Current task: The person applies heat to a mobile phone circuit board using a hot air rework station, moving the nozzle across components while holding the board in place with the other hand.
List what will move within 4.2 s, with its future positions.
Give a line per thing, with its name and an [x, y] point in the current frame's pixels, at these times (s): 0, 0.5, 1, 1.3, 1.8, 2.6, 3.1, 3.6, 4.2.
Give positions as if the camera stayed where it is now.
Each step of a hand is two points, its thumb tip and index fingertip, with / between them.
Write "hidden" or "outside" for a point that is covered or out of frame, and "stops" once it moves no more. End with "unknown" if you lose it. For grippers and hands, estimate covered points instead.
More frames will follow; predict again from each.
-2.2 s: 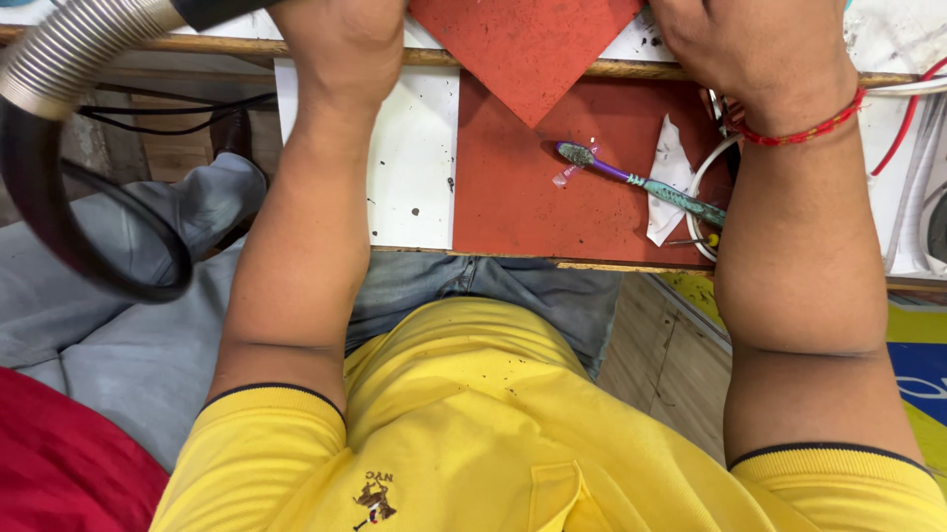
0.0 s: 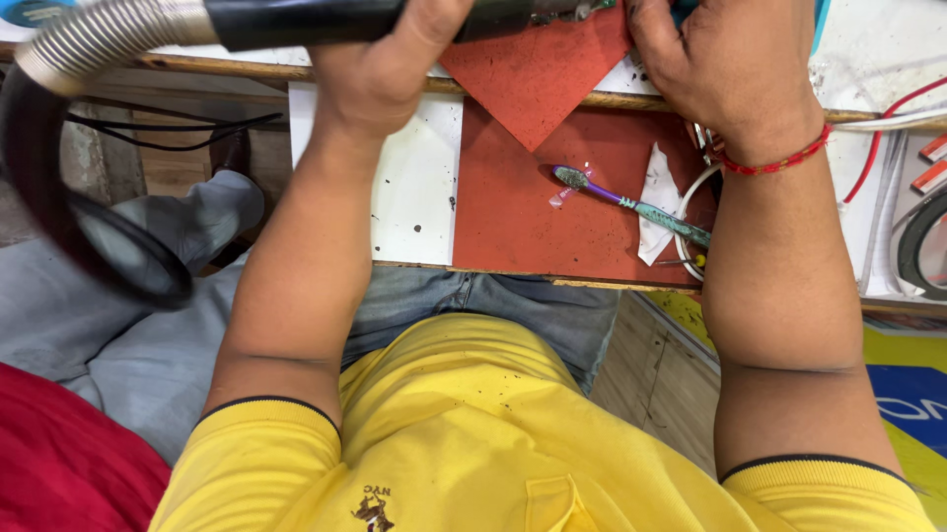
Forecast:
black hot air gun handpiece with hose: hidden [331, 12] [328, 9] [350, 10] [350, 18] outside outside outside [342, 11]

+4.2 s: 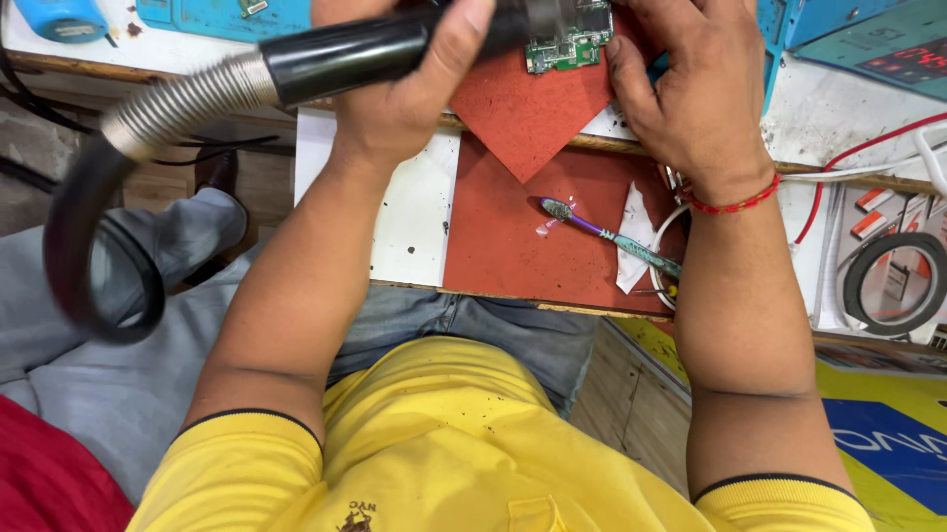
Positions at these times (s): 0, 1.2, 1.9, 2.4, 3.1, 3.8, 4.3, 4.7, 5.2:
black hot air gun handpiece with hose: [370, 50] [335, 33] [348, 43] [340, 37] [368, 52] [380, 54] [368, 66] [343, 46] [341, 37]
left hand: [464, 6]/[457, 15] outside/[441, 9] [431, 1]/[415, 7] outside/[427, 8] [458, 4]/[450, 21] [472, 4]/[466, 7] [447, 7]/[443, 8] [452, 4]/[446, 2] outside

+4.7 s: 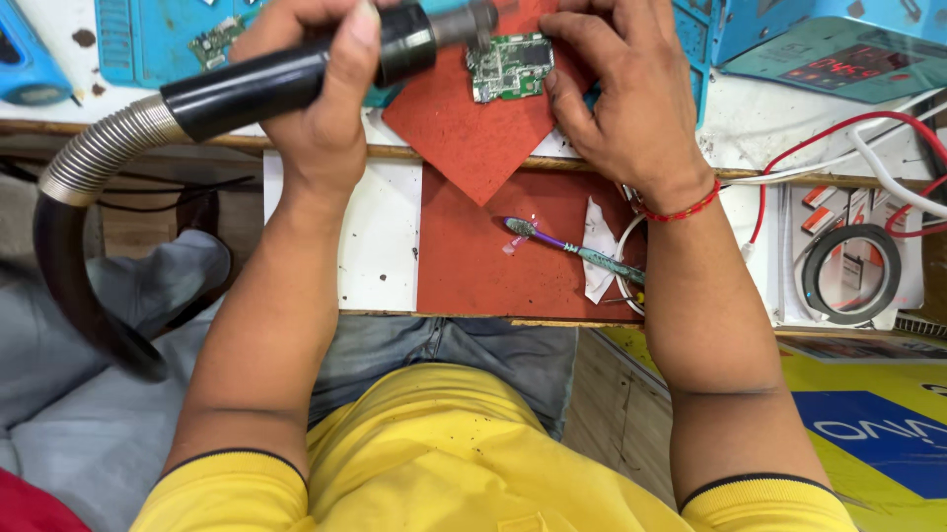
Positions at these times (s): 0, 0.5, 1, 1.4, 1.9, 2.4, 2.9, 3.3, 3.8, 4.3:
black hot air gun handpiece with hose: [284, 81] [279, 74] [295, 83] [281, 73] [289, 71] [289, 79] [304, 89] [295, 70] [304, 82] [302, 83]

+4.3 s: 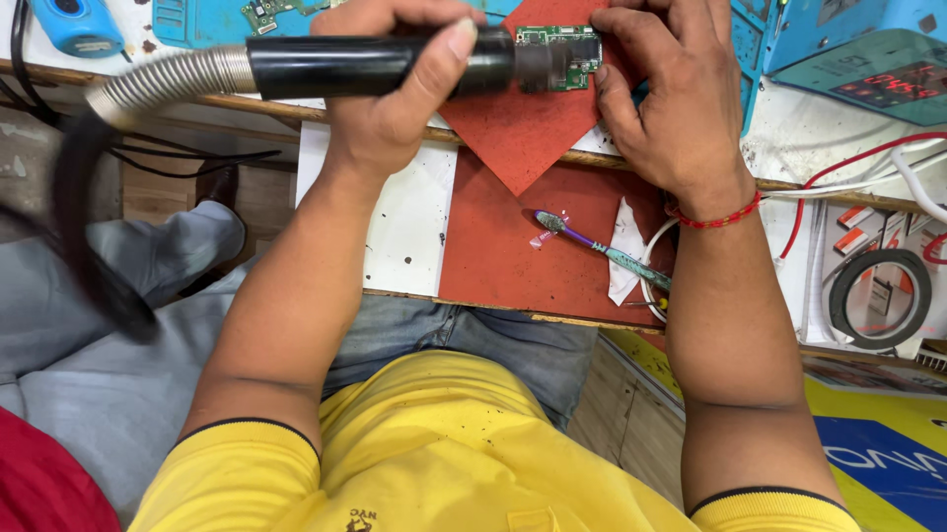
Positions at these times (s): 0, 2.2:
black hot air gun handpiece with hose: [363, 65] [409, 125]
left hand: [445, 14]/[441, 26] [498, 91]/[483, 56]
right hand: [613, 73]/[609, 30] outside

